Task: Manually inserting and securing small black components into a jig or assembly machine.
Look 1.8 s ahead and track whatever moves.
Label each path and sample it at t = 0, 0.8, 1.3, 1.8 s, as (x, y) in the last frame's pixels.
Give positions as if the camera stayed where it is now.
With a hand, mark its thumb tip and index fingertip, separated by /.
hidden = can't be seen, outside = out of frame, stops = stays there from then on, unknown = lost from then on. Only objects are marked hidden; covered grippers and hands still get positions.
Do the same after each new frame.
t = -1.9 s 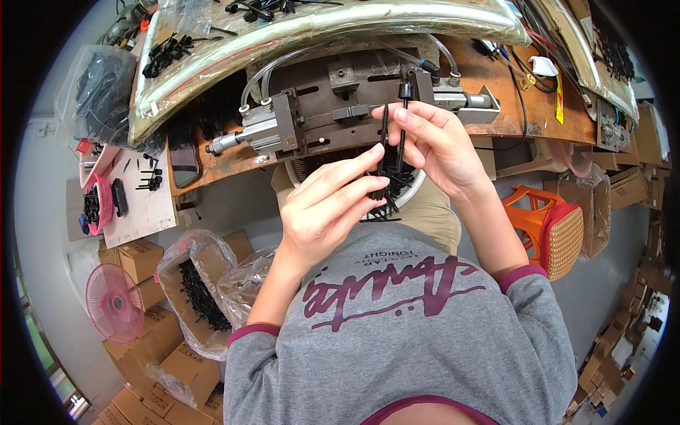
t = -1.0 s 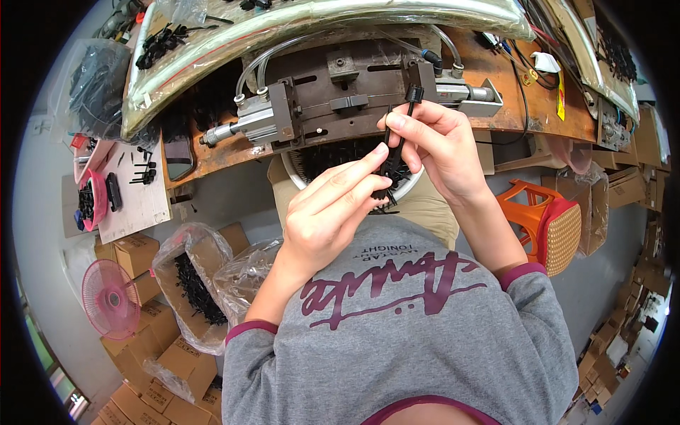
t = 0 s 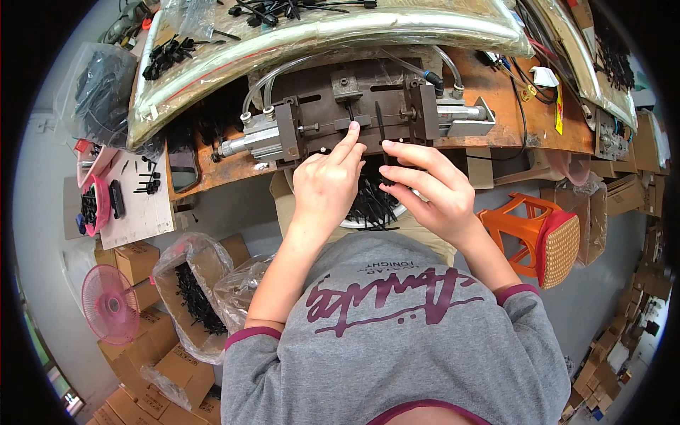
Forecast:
black plastic rod with cap: (382, 138) (353, 117) (358, 146) hidden
left hand: (357, 164)/(358, 148) (349, 214)/(357, 188) (367, 210)/(389, 190) (367, 200)/(371, 166)
right hand: (388, 187)/(388, 169) (364, 163)/(367, 155) (411, 197)/(411, 191) (399, 231)/(397, 224)

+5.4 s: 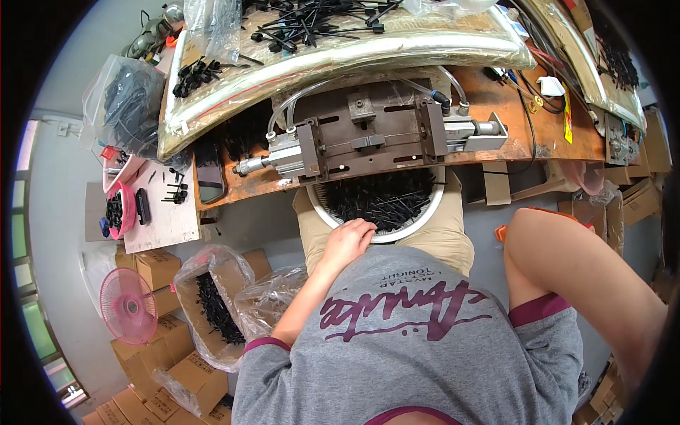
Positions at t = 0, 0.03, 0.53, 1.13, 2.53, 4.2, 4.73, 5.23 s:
black plastic rod with cap: hidden hidden hidden (362, 33) (367, 137) (369, 148) (368, 141) hidden
black plastic rod with cap: hidden hidden hidden (309, 32) (314, 102) hidden (315, 165) (61, 100)
left hand: (372, 233)/(372, 229) (372, 233)/(372, 229) (364, 190)/(369, 183) (299, 31)/(309, 21) (322, 146)/(308, 114) (370, 191)/(371, 173) (330, 202)/(321, 183) (64, 104)/(49, 106)

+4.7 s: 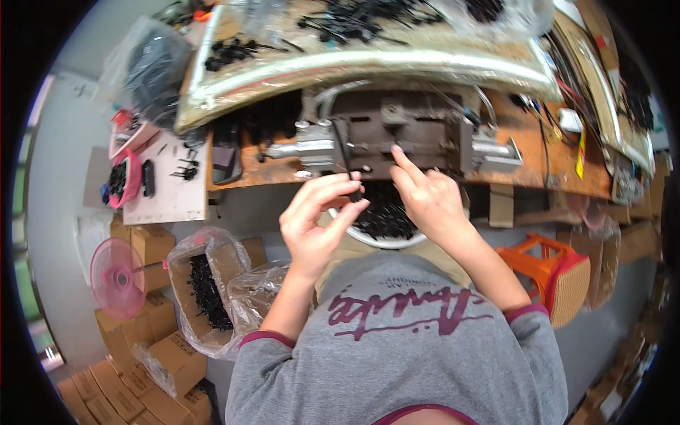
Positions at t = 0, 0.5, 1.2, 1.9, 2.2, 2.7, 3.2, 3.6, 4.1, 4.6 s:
black plastic rod with cap: (346, 161) (86, 49) hidden hidden hidden hidden hidden hidden hidden hidden
black plastic rod with cap: hidden hidden hidden (353, 24) (330, 38) (392, 146) (397, 146) (394, 145) (388, 170) (337, 192)
right hand: (406, 189)/(403, 178) (400, 219)/(398, 205) (405, 238)/(405, 218) (415, 128)/(419, 116) (375, 24)/(389, 4) (398, 25)/(415, 19) (418, 9)/(427, 0) outside (441, 35)/(442, 15) (291, 62)/(286, 79)

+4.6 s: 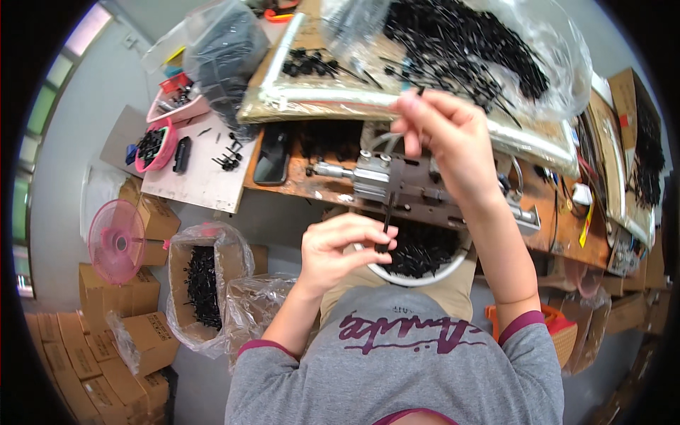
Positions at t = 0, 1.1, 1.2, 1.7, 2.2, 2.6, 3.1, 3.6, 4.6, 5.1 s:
black plastic rod with cap: (387, 221) (316, 64) hidden hidden hidden hidden hidden hidden hidden hidden
black plastic rod with cap: hidden hidden hidden (434, 87) (441, 102) (435, 199) (437, 194) (446, 196) hidden hidden
bunch of black plastic rods: hidden (488, 93) (489, 98) (485, 85) (496, 89) (505, 117) (499, 178) (472, 218) (473, 235) (461, 234)
left hand: (380, 254)/(382, 234) (337, 66)/(326, 50) (378, 76)/(375, 60) (435, 99)/(434, 90) (435, 129)/(441, 112) (425, 235)/(429, 221) (427, 228)/(431, 215) (439, 236)/(446, 216) (425, 229)/(432, 215) (447, 257)/(458, 236)
right hand: (397, 103)/(383, 114) (487, 94)/(489, 84) (490, 101)/(489, 89) (490, 98)/(485, 76) (495, 97)/(496, 83) (515, 114)/(507, 103) (505, 171)/(501, 156) (468, 224)/(472, 204) (476, 226)/(479, 206) (463, 230)/(466, 208)

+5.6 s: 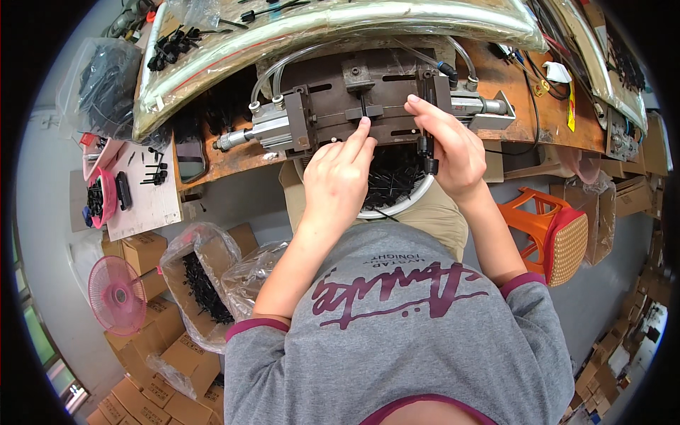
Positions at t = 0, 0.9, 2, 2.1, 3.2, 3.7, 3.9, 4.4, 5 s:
bunch of black plastic rods: (426, 143) (410, 145) hidden hidden hidden hidden hidden hidden hidden
black plastic rod with cap: (364, 117) (369, 133) hidden hidden hidden hidden hidden hidden hidden
black plastic rod with cap: hidden (395, 145) (365, 112) (365, 112) hidden hidden hidden hidden hidden
black plastic rod with cap: hidden hidden (403, 126) (398, 125) (367, 126) hidden hidden hidden hidden
left hand: (365, 158)/(369, 142) (399, 182)/(396, 156) (370, 154)/(370, 139) (370, 155)/(370, 139) (359, 207)/(369, 177) (381, 193)/(393, 167) (384, 195)/(388, 164) (306, 202)/(286, 185) (330, 206)/(320, 183)
right hand: (420, 130)/(416, 112) (402, 166)/(401, 143) (401, 167)/(402, 146) (400, 165)/(400, 145) (414, 166)/(414, 155) (410, 214)/(409, 208) (411, 214)/(410, 209) (415, 218)/(414, 214) (410, 226)/(410, 223)

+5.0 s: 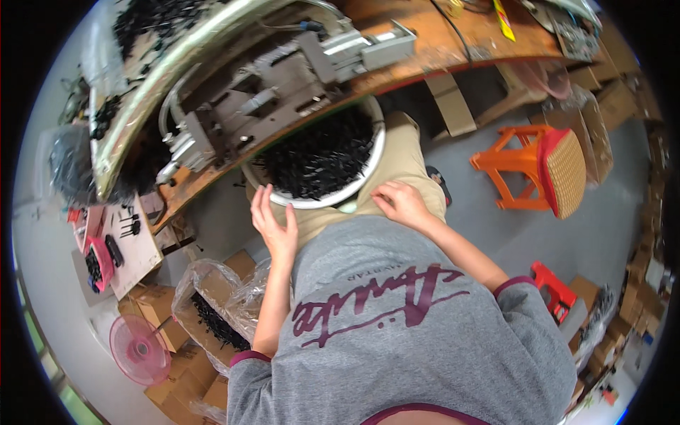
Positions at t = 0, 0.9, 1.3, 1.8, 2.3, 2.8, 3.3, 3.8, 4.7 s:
black plastic rod with cap: hidden hidden hidden hidden outside outside (256, 106) (265, 103) hidden
black plastic rod with cap: hidden hidden hidden outside outside outside (313, 74) (306, 68) (267, 111)
left hand: (288, 206)/(269, 187) (283, 199)/(260, 191) (292, 211)/(267, 191) (297, 200)/(272, 178) (274, 180)/(229, 155) (212, 102)/(176, 79) (277, 143)/(266, 120) (286, 143)/(278, 125) (301, 189)/(298, 173)
right hand: (376, 200)/(375, 197) outside outside outside outside (193, 6)/outside (291, 89)/(284, 69) (303, 93)/(292, 59) (299, 140)/(290, 127)

